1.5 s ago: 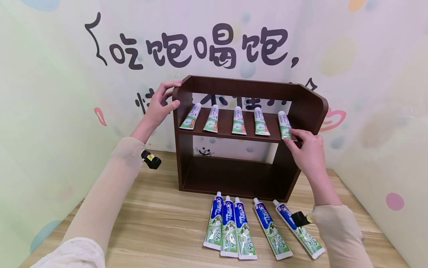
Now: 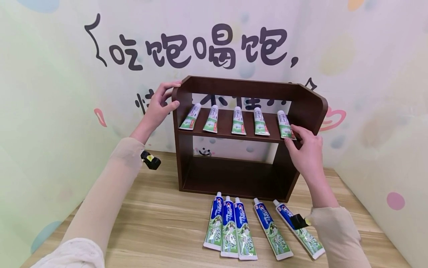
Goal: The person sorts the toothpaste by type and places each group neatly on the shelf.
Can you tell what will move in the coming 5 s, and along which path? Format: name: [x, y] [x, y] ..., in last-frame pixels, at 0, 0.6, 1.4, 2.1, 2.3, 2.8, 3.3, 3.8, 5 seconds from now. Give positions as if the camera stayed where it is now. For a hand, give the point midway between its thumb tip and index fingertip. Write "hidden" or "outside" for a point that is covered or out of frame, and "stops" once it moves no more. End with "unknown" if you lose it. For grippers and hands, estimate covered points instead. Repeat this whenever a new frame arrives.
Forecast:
right hand: [288, 131] [295, 137] [297, 153] [294, 165] [292, 168] [292, 177] [290, 187] [291, 198] [289, 218]

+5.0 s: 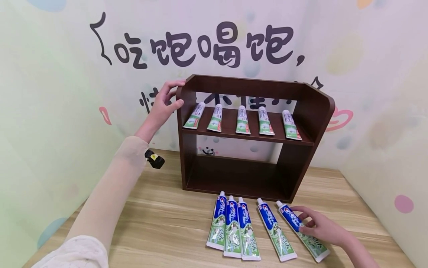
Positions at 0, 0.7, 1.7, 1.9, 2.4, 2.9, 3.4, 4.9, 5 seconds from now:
blue and green Crest toothpaste tube: [302, 231] [300, 231] [299, 231] [299, 231] [298, 231] [297, 232] [291, 226] [245, 184] [244, 183]
right hand: [293, 219] [291, 221] [290, 222] [290, 222] [290, 222] [290, 221] [287, 216] [245, 178] [244, 177]

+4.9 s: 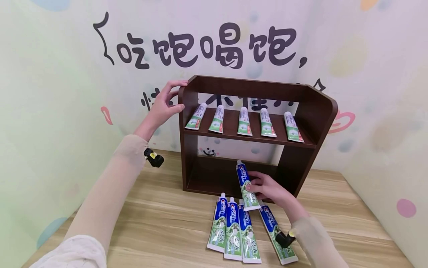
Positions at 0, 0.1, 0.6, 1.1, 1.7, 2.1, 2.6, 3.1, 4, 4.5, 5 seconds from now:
blue and green Crest toothpaste tube: [246, 185] [245, 185] [240, 180] [233, 175] [222, 170] [218, 169] [212, 169] [207, 166] [200, 167] [197, 168] [196, 169]
right hand: [246, 179] [245, 179] [241, 174] [233, 170] [222, 167] [219, 165] [212, 169] [208, 167] [200, 168] [198, 171] [197, 174]

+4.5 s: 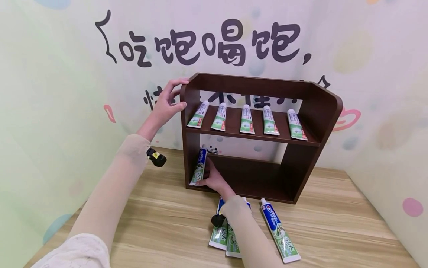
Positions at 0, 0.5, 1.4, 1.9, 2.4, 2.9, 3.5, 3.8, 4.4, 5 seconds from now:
right hand: [201, 169] [199, 172] [199, 173] [199, 172] [199, 173] [200, 173] [199, 174] [199, 173] [201, 169] [213, 167]

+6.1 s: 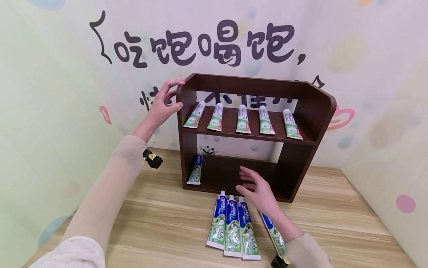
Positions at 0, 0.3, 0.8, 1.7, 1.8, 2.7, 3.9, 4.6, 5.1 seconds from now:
right hand: [238, 177] [242, 180] [250, 186] [266, 198] [268, 200] [270, 216] [266, 218] stops

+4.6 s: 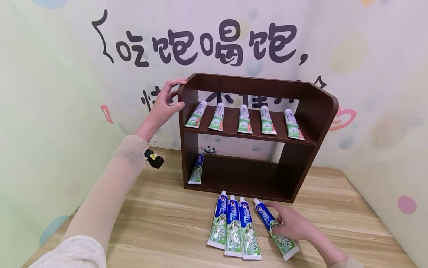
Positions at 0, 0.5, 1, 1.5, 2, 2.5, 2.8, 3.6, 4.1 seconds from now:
blue and green Crest toothpaste tube: [274, 229] [274, 229] [273, 228] [273, 228] [273, 229] [268, 219] [264, 212] [250, 197] [242, 187]
right hand: [267, 218] [266, 218] [267, 218] [268, 220] [268, 220] [262, 211] [259, 204] [247, 188] [241, 179]

